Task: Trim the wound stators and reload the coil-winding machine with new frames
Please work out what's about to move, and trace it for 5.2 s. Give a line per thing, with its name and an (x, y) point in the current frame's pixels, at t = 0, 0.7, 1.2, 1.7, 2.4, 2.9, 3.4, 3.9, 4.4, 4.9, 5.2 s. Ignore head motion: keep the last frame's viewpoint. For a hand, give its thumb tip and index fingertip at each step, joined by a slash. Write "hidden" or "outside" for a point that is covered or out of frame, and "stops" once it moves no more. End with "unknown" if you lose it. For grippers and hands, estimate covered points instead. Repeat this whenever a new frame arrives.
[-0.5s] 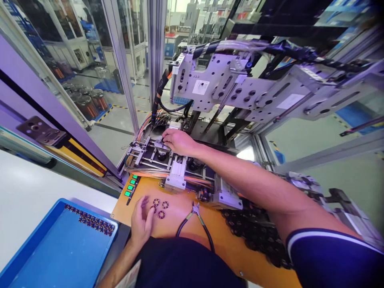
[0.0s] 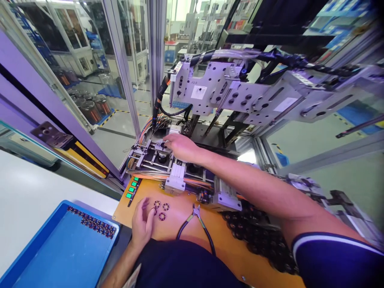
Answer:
black stator frame: hidden hidden (246, 232) (217, 261) (214, 156) (205, 151) stops
left hand: (152, 209)/(147, 198) (171, 157)/(170, 145) (179, 172)/(176, 153) (221, 271)/(224, 247) (159, 213)/(154, 199) (151, 207)/(145, 195) (152, 207)/(146, 196) (153, 207)/(148, 196) (153, 207)/(148, 197) (208, 172)/(212, 158) (208, 169)/(210, 154)
right hand: (170, 147)/(165, 149) (302, 238)/(322, 231) (247, 236)/(240, 236) (230, 278)/(227, 278) (219, 166)/(213, 168) (209, 154)/(205, 157) (207, 153)/(205, 157) (204, 154)/(204, 156) (219, 163)/(202, 158) (342, 222)/outside outside/(330, 271)

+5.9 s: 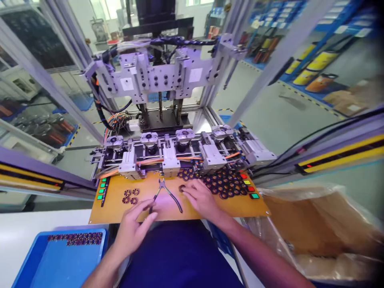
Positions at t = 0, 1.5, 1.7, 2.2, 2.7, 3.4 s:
black stator frame: (182, 188) (185, 129) (184, 130) (185, 130) (188, 129) (195, 127)
left hand: (156, 213)/(158, 201) (116, 206)/(111, 204) (118, 204)/(113, 202) (113, 207)/(111, 205) (184, 145)/(187, 132) (180, 190)/(182, 174)
right hand: (185, 191)/(181, 192) (188, 129)/(184, 133) (186, 130)/(184, 133) (197, 138)/(183, 135) (235, 163)/(237, 145) (210, 193)/(203, 193)

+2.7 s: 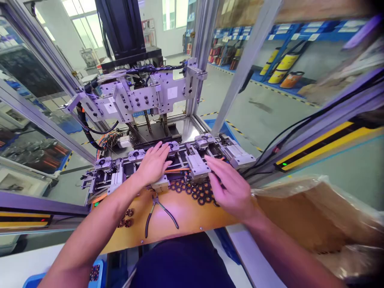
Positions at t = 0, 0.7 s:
left hand: (169, 162)/(171, 149) (167, 211)/(168, 193)
right hand: (213, 177)/(207, 162) (203, 207)/(196, 207)

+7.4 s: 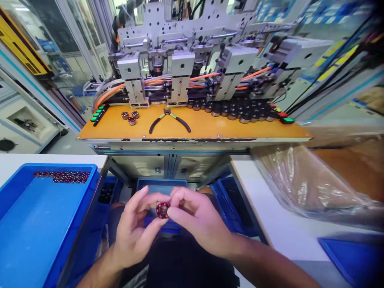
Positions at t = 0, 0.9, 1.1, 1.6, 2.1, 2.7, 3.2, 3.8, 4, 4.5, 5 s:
copper-wound stator: (163, 210) (155, 215) (163, 215) (170, 231) (165, 223) (164, 227) (161, 229) (161, 236) (162, 239) (160, 240) (165, 223)
left hand: (160, 219)/(146, 187) (158, 229)/(156, 204) (164, 227)/(163, 206) (168, 241)/(175, 221) (166, 234)/(167, 213) (164, 242)/(165, 217) (167, 252)/(166, 218) (162, 261)/(166, 225) (161, 267)/(170, 231) (158, 265)/(168, 231) (170, 244)/(164, 209)
right hand: (167, 212)/(175, 213) (170, 208)/(181, 219) (169, 214)/(179, 218) (166, 219)/(167, 212) (169, 211)/(178, 218) (172, 217)/(180, 232) (172, 225)/(182, 240) (184, 234)/(178, 228) (178, 245)/(173, 245) (173, 246)/(170, 242) (178, 223)/(175, 231)

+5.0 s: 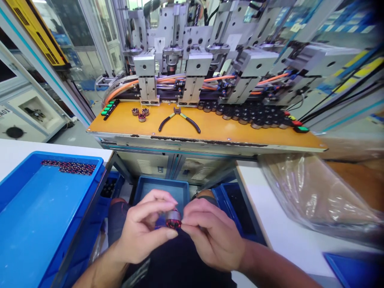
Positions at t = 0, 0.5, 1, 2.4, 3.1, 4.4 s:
copper-wound stator: (173, 219) (168, 216) (165, 230) (177, 218) (184, 236) (189, 223)
left hand: (176, 240)/(174, 206) (169, 249)/(160, 225) (157, 242)/(169, 226) (173, 226)/(178, 219) (175, 232)/(184, 237) (186, 228)/(194, 225)
right hand: (186, 221)/(183, 227) (180, 216)/(175, 222) (174, 228)/(176, 238) (193, 221)/(190, 228) (195, 243)/(190, 234) (199, 231)/(197, 234)

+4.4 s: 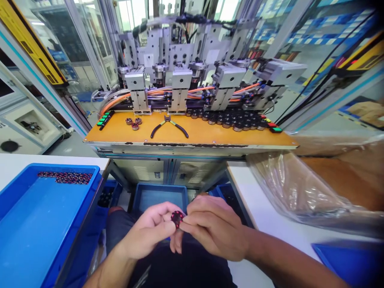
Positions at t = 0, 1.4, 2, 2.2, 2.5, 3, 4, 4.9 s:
copper-wound stator: (177, 218) (174, 207) (172, 208) (170, 210) (171, 213) (163, 212) (130, 205) (151, 198)
black and yellow wire cutters: (168, 126) (168, 126) (168, 126) (168, 126) (168, 126) (168, 126) (172, 129) (179, 223)
left hand: (175, 222)/(184, 221) (164, 210)/(162, 201) (177, 218)/(176, 201) (172, 218)/(173, 203) (172, 223)/(173, 207) (163, 218)/(169, 207) (131, 213)/(131, 206) (149, 209)/(153, 199)
right hand: (184, 223)/(184, 226) (172, 221)/(168, 209) (181, 219)/(174, 211) (177, 225)/(175, 218) (180, 214)/(180, 220) (189, 224)/(178, 216) (166, 143)/(167, 127) (194, 255)/(173, 213)

